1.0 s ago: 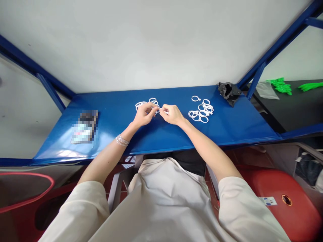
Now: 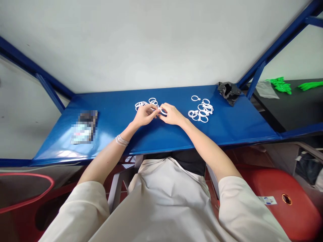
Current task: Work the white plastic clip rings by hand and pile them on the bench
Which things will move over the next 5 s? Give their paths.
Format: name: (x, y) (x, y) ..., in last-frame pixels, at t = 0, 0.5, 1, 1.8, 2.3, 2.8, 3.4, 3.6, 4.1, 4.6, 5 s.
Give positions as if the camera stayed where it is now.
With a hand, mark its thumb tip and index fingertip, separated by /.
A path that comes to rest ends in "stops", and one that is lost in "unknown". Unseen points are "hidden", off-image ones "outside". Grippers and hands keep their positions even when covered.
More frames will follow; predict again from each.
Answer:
white plastic clip ring: (195, 98) (195, 98) (182, 103) (159, 104) (159, 109) (161, 112) (159, 111) (159, 108) (159, 109) (162, 109) (159, 110)
left hand: (162, 110)/(158, 111) (153, 104)/(151, 106) (147, 105)/(147, 105) (159, 106)/(156, 106) (160, 107)/(157, 110) (163, 113)/(160, 117) (161, 110)/(156, 116) (159, 106)/(158, 109) (159, 106)/(157, 106) (160, 108)/(156, 108) (160, 107)/(156, 110)
right hand: (158, 114)/(161, 114) (172, 107)/(177, 96) (180, 105)/(181, 98) (160, 104)/(163, 105) (157, 109)/(160, 108) (154, 98)/(164, 113) (157, 98)/(167, 111) (157, 103)/(161, 109) (155, 106)/(159, 109) (156, 105)/(158, 108) (156, 109)/(160, 114)

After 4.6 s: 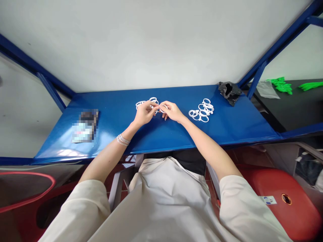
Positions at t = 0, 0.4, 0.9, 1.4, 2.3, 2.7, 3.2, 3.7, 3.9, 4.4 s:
white plastic clip ring: (207, 101) (207, 101) (207, 101) (207, 101) (178, 107) (163, 111) (159, 114) stops
left hand: (161, 107)/(157, 108) (161, 107)/(157, 110) (161, 107)/(158, 109) (162, 113)/(162, 110) (149, 108)/(150, 104) (158, 111)/(157, 107) (162, 112)/(158, 112) (162, 109)/(157, 109) (163, 111)/(158, 111) (161, 112)/(155, 115)
right hand: (156, 104)/(159, 107) (157, 108)/(161, 114) (159, 109)/(168, 115) (160, 109)/(168, 115) (198, 105)/(195, 98) (165, 108)/(162, 104) (158, 109)/(160, 112) (155, 110)/(159, 112) (156, 110)/(161, 112) (158, 113)/(164, 114)

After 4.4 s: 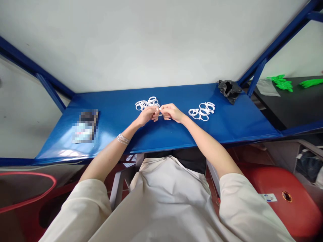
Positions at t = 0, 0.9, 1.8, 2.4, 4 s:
white plastic clip ring: (160, 112) (161, 109) (167, 107) (160, 111) hidden
left hand: (160, 111)/(155, 115) (159, 110)/(161, 108) (161, 110)/(161, 106) (162, 112)/(161, 110) (155, 109)/(153, 107)
right hand: (158, 112)/(164, 113) (155, 110)/(160, 107) (163, 104)/(171, 110) (156, 107)/(162, 117) (192, 109)/(189, 106)

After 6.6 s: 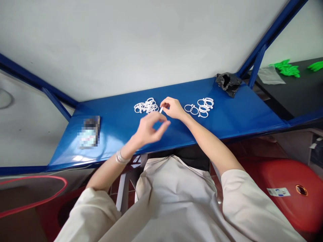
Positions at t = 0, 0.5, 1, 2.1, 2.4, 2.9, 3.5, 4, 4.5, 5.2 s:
white plastic clip ring: (188, 108) (188, 108) (188, 108) (188, 108) (188, 108) (188, 108) (188, 108) (188, 108) (179, 108) (166, 107)
left hand: (171, 123)/(166, 125) (159, 107)/(155, 109) (158, 110)/(153, 115) (156, 107)/(155, 115) (156, 106)/(159, 114) (158, 106)/(159, 114) (160, 108)/(160, 116) (160, 110)/(158, 112) (152, 106)/(150, 109) (156, 108)/(153, 107)
right hand: (164, 108)/(161, 108) (159, 108)/(158, 108) (151, 110)/(158, 113) (151, 114)/(157, 107) (155, 112)/(157, 108) (161, 104)/(160, 110) (157, 101)/(164, 112) (154, 104)/(160, 112) (176, 105)/(175, 103) (168, 105)/(167, 104)

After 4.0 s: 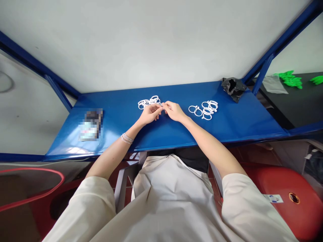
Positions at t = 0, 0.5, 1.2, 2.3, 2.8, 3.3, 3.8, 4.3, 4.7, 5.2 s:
white plastic clip ring: (192, 109) (183, 108) (171, 106) (164, 110) (162, 110) (165, 112) (163, 114) (162, 110) stops
left hand: (165, 108)/(162, 111) (156, 104)/(154, 106) (160, 106)/(157, 105) (167, 114)/(161, 110) (165, 111)/(160, 110) (166, 110)/(162, 115) (167, 112)/(157, 118) (161, 103)/(157, 113) (162, 104)/(158, 108) (163, 106)/(158, 107)
right hand: (159, 101)/(164, 110) (180, 104)/(179, 103) (173, 104)/(171, 103) (160, 110)/(163, 111) (159, 110)/(164, 114) (158, 112)/(168, 115) (160, 115)/(168, 116) (159, 108)/(162, 107) (159, 107)/(162, 108) (162, 108)/(163, 109)

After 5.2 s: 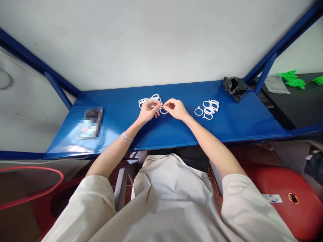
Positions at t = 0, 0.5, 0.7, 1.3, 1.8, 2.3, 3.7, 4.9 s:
white plastic clip ring: (164, 109) (164, 106) (164, 108) (170, 107) (165, 108) hidden hidden hidden
white plastic clip ring: (199, 112) (199, 112) (199, 112) (199, 112) (199, 112) hidden (163, 108) (162, 108)
right hand: (162, 107)/(164, 108) (161, 107)/(160, 109) (162, 106)/(167, 113) (167, 106)/(175, 111) (164, 105)/(167, 113) (182, 103)/(178, 102) (162, 107)/(164, 110) (160, 108)/(162, 110)

